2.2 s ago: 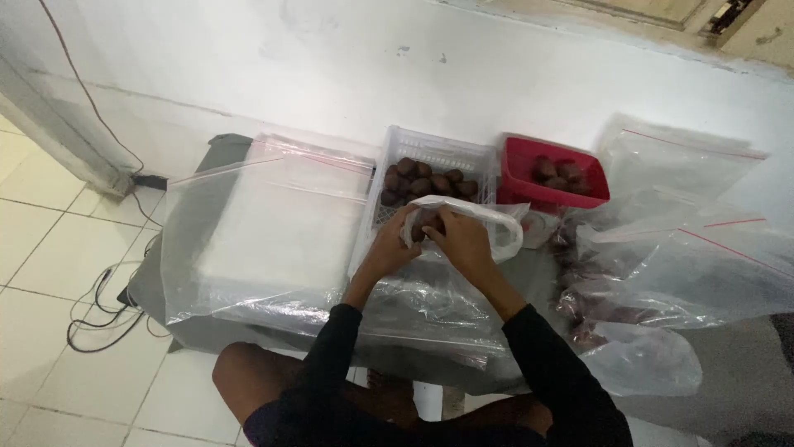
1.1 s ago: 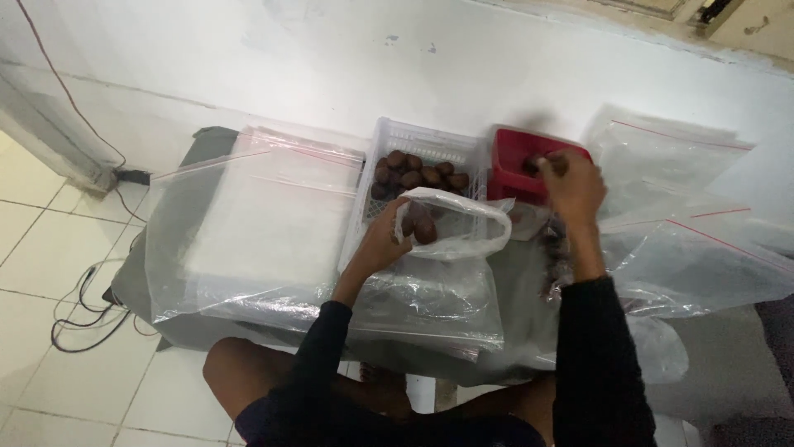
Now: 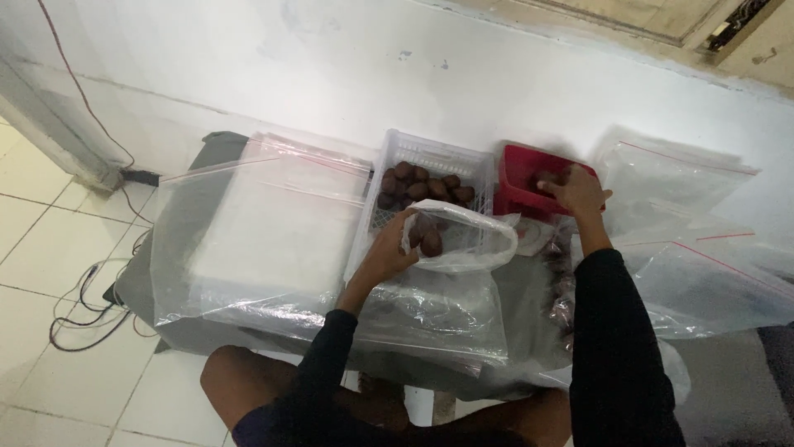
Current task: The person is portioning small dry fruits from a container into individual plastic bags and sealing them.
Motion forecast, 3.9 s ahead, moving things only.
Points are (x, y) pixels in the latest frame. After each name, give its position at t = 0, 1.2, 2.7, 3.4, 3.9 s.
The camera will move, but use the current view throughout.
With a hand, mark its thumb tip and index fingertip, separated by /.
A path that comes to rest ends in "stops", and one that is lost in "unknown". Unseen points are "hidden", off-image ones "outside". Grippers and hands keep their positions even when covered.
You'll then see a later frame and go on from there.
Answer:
small brown fruit: (548, 181) (447, 233) (448, 244) stops
small brown fruit: hidden (541, 178) (553, 168) (550, 180) (543, 157)
right hand: (538, 183)/(562, 181) (440, 232)/(464, 243) (541, 173)/(555, 161) (539, 185)/(556, 172) (526, 163)/(548, 145)

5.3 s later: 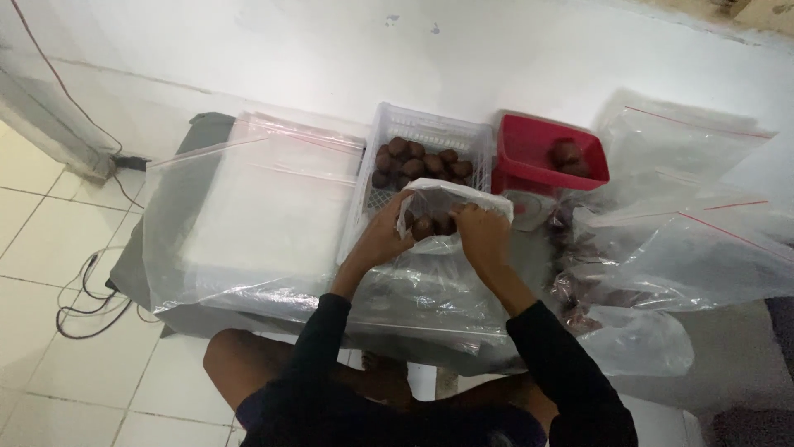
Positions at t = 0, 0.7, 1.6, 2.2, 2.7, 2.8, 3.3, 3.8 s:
small brown fruit: (574, 169) (574, 169) (576, 168) (544, 157) (472, 211) (476, 208) (466, 204) (463, 205)
right hand: (456, 213)/(471, 225) (497, 194)/(507, 193) (579, 175)/(584, 167) (511, 168)/(524, 150) (469, 227)/(472, 200) (476, 223)/(477, 198) (476, 209)/(465, 196) (475, 213)/(466, 199)

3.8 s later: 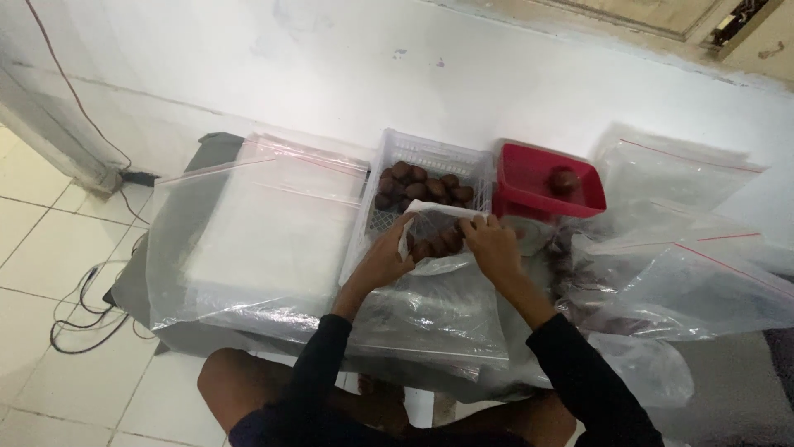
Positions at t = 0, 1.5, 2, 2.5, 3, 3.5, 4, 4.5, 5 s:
clear plastic bag with rolled rim: (443, 245) (436, 237) (438, 238) (433, 239) (437, 221) (433, 233) stops
small brown fruit: (438, 246) (421, 234) (425, 234) (426, 236) hidden hidden hidden hidden hidden
small brown fruit: (452, 240) (436, 234) (442, 234) (441, 236) (444, 218) (439, 227) stops
small brown fruit: (563, 181) (563, 181) (563, 181) (563, 181) (563, 181) (563, 181) (565, 185) (567, 188) (543, 154)
left hand: (417, 256)/(418, 208) (389, 234)/(407, 194) (391, 233)/(409, 197) (389, 237)/(406, 200) (387, 221)/(409, 179) (385, 232)/(407, 197) (387, 230)/(408, 194) stops
right hand: (476, 238)/(468, 224) (474, 223)/(478, 223) (477, 225)/(482, 222) (476, 222)/(476, 218) (484, 205)/(483, 204) (471, 223)/(476, 221) (528, 164)/(532, 164) (572, 190)/(580, 179) (532, 163)/(552, 148)

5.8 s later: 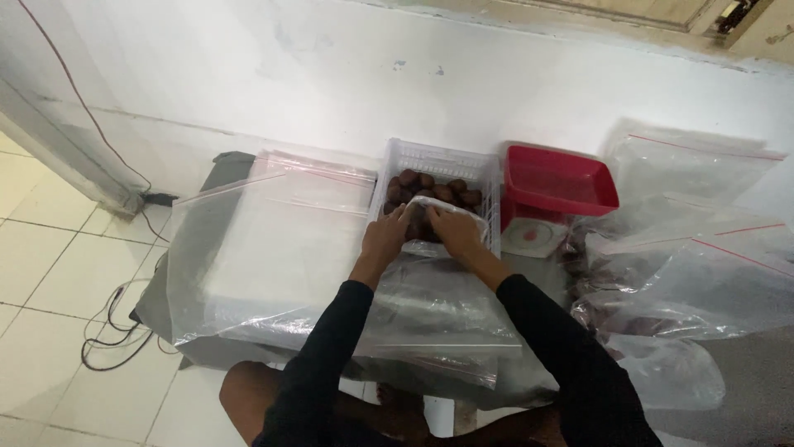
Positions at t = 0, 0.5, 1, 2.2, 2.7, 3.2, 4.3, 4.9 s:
clear plastic bag with rolled rim: (437, 231) (432, 233) (435, 235) (438, 235) (437, 235) (441, 233) (450, 250) (452, 256)
left hand: (401, 234)/(412, 205) (399, 238)/(410, 208) (400, 231)/(397, 211) (418, 226)/(414, 197) (407, 227)/(413, 201) (399, 213)/(401, 195) (394, 212)/(392, 207) (407, 221)/(398, 215)
right hand: (443, 228)/(435, 211) (453, 228)/(446, 220) (481, 231)/(478, 223) (458, 236)/(468, 227) (464, 226)/(478, 229) (486, 229)/(492, 222) (515, 263)/(521, 255) (493, 267)/(505, 271)

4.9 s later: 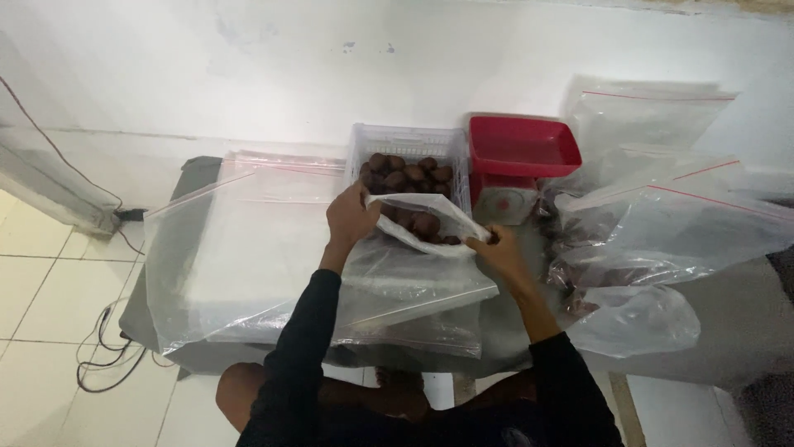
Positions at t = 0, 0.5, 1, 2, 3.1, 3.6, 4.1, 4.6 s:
left hand: (377, 205)/(368, 200) (395, 216)/(383, 211) (379, 232)/(375, 223) (354, 213)/(352, 207) (360, 214)/(352, 214) (374, 196)/(364, 215) (376, 203)/(371, 206) (369, 208)/(365, 202)
right hand: (464, 239)/(478, 242) (462, 228)/(475, 245) (464, 242)/(469, 238) (483, 233)/(491, 231) (472, 237)/(484, 239) (474, 214)/(466, 220) (461, 222)/(469, 225) (468, 226)/(480, 227)

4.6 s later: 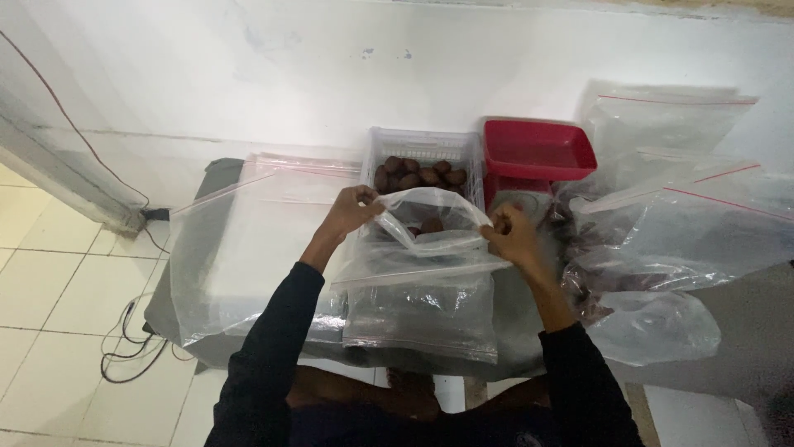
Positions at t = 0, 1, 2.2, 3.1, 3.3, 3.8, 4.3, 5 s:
left hand: (384, 205)/(380, 199) (370, 204)/(366, 204) (385, 202)/(380, 200) (358, 203)/(363, 198) (356, 203)/(362, 196) (358, 212)/(358, 206) (346, 183)/(363, 199) (368, 206)/(375, 211)
right hand: (481, 224)/(493, 225) (499, 230)/(508, 224) (490, 224)/(500, 225) (510, 230)/(516, 228) (513, 230)/(517, 223) (503, 242)/(513, 236) (505, 233)/(498, 229) (492, 247)/(507, 248)

